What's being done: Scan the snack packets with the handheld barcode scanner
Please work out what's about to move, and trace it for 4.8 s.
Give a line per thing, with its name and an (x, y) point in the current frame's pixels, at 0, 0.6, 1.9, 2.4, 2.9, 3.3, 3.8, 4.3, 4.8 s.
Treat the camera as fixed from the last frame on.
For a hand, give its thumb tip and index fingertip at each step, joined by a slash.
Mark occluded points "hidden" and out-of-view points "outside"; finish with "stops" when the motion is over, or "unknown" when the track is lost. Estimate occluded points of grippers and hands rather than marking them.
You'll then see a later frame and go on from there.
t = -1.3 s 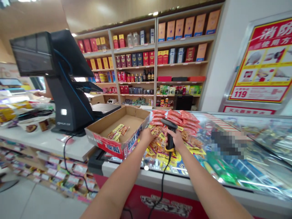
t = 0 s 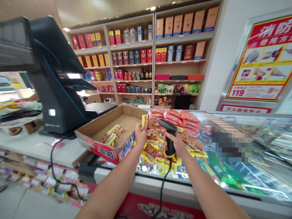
black handheld barcode scanner: (170, 135) (170, 136) (156, 136) (172, 133) (170, 137) (168, 139) (168, 140) (168, 139) (153, 132)
yellow-edged snack packet: hidden hidden hidden (156, 133) (149, 126) (152, 126) (152, 127) (152, 126) (132, 113)
left hand: (148, 126)/(144, 125) (147, 127)/(144, 126) (138, 126)/(142, 122) (157, 140)/(158, 132) (147, 125)/(148, 129) (150, 127)/(152, 127) (149, 126)/(152, 128) (149, 127)/(151, 129) (127, 115)/(129, 116)
right hand: (165, 133)/(165, 136) (165, 134)/(165, 139) (150, 133)/(151, 137) (168, 131)/(168, 137) (165, 135)/(165, 139) (163, 138)/(164, 142) (163, 139)/(164, 144) (163, 138)/(163, 143) (147, 132)/(148, 134)

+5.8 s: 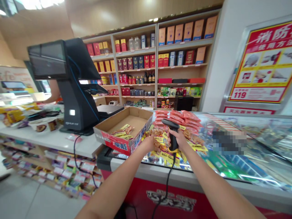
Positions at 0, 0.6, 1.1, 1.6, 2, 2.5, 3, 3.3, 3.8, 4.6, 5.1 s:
black handheld barcode scanner: (172, 133) (174, 130) (174, 131) (174, 134) (172, 136) (172, 136) (168, 131) (150, 130) (157, 133) (176, 132) (174, 134)
yellow-edged snack packet: hidden hidden (154, 133) (154, 126) (154, 126) (154, 126) (149, 119) (127, 116) hidden hidden hidden
left hand: (157, 151)/(155, 138) (156, 144)/(153, 139) (153, 139)/(154, 138) (158, 129)/(154, 125) (154, 128)/(154, 127) (154, 128)/(154, 127) (148, 123)/(149, 118) (125, 121)/(121, 113) (142, 125)/(143, 116) (156, 132)/(157, 130) (158, 127)/(153, 123)
right hand: (168, 130)/(169, 136) (171, 127)/(170, 130) (172, 129)/(171, 130) (170, 132)/(169, 133) (167, 134)/(168, 138) (168, 134)/(168, 138) (163, 129)/(162, 131) (145, 130)/(146, 131) (152, 131)/(153, 134) (171, 130)/(172, 135) (171, 132)/(170, 136)

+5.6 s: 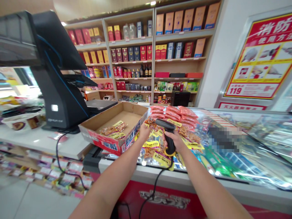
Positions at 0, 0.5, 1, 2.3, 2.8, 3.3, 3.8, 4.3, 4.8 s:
black handheld barcode scanner: (169, 134) (169, 132) (147, 126) (167, 131) (165, 133) (163, 136) (164, 136) (158, 131) (133, 128)
yellow-edged snack packet: (151, 123) (151, 123) (121, 108) hidden hidden hidden hidden hidden hidden
yellow-edged snack packet: hidden hidden hidden (146, 125) (147, 124) (146, 125) (147, 124) (142, 116) (110, 130)
left hand: (153, 126)/(151, 121) (153, 126)/(152, 122) (122, 112)/(115, 104) (148, 133)/(146, 132) (149, 126)/(147, 124) (148, 126)/(147, 125) (148, 127)/(147, 125) (142, 121)/(142, 118) (106, 119)/(98, 110)
right hand: (164, 132)/(163, 136) (165, 130)/(165, 136) (142, 125)/(142, 124) (164, 128)/(163, 130) (161, 132)/(161, 135) (159, 134)/(159, 140) (159, 134)/(159, 140) (154, 129)/(153, 132) (128, 126)/(128, 127)

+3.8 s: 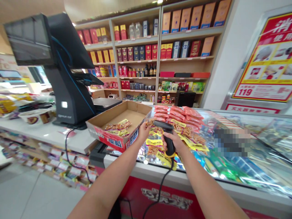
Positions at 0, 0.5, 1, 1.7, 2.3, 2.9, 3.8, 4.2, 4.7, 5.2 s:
black handheld barcode scanner: (167, 136) (162, 131) (138, 126) (170, 131) (172, 132) (171, 132) (172, 133) (170, 135) (170, 135) (159, 126)
yellow-edged snack packet: (151, 123) (146, 115) (115, 127) hidden hidden hidden hidden hidden hidden hidden
yellow-edged snack packet: hidden hidden hidden (155, 146) (156, 141) (156, 144) (154, 123) (154, 124) (154, 124) (141, 110)
left hand: (151, 126)/(151, 124) (146, 120)/(146, 117) (112, 117)/(104, 108) (151, 155)/(155, 147) (150, 144)/(157, 138) (152, 149)/(162, 142) (154, 126)/(154, 125) (153, 126)/(153, 125) (153, 126)/(153, 125) (141, 113)/(140, 109)
right hand: (163, 133)/(163, 139) (158, 129)/(157, 131) (132, 124)/(133, 126) (167, 128)/(166, 129) (169, 129)/(167, 131) (168, 129)/(167, 129) (168, 130)/(167, 131) (166, 132)/(166, 137) (166, 131)/(165, 134) (155, 125)/(153, 125)

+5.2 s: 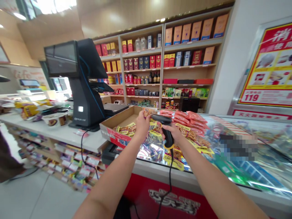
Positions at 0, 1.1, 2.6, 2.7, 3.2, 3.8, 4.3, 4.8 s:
black handheld barcode scanner: (165, 128) (190, 133) (185, 137) (185, 137) (185, 136) (154, 126) (175, 127) (180, 132)
yellow-edged snack packet: hidden (181, 131) (165, 125) (165, 125) (165, 126) (132, 128) hidden hidden
left hand: (149, 116)/(147, 113) (179, 136)/(185, 129) (164, 127)/(164, 124) (164, 128)/(164, 124) (164, 127)/(164, 123) (130, 116)/(127, 109) (159, 123)/(160, 120) (164, 135)/(158, 128)
right hand: (161, 126)/(160, 126) (186, 131)/(185, 131) (181, 135)/(181, 138) (180, 136)/(180, 139) (180, 134)/(179, 135) (150, 124)/(150, 125) (171, 126)/(171, 128) (175, 130)/(174, 130)

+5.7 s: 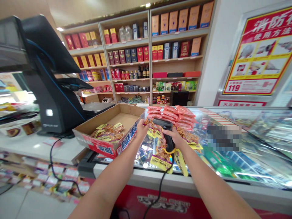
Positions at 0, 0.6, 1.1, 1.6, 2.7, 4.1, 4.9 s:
black handheld barcode scanner: (167, 133) (167, 133) (155, 125) (128, 130) (183, 125) (174, 132) (134, 132)
yellow-edged snack packet: (149, 123) (149, 123) (135, 111) (111, 131) hidden hidden hidden
yellow-edged snack packet: hidden hidden hidden hidden (162, 123) (154, 121) (109, 129)
left hand: (149, 124)/(147, 124) (150, 124)/(148, 124) (137, 113)/(134, 111) (105, 113)/(102, 106) (164, 122)/(165, 121) (157, 124)/(158, 122) (106, 120)/(96, 112)
right hand: (162, 131)/(162, 134) (162, 131)/(163, 135) (150, 125)/(151, 127) (122, 129)/(123, 129) (180, 124)/(178, 124) (169, 130)/(169, 133) (128, 130)/(130, 131)

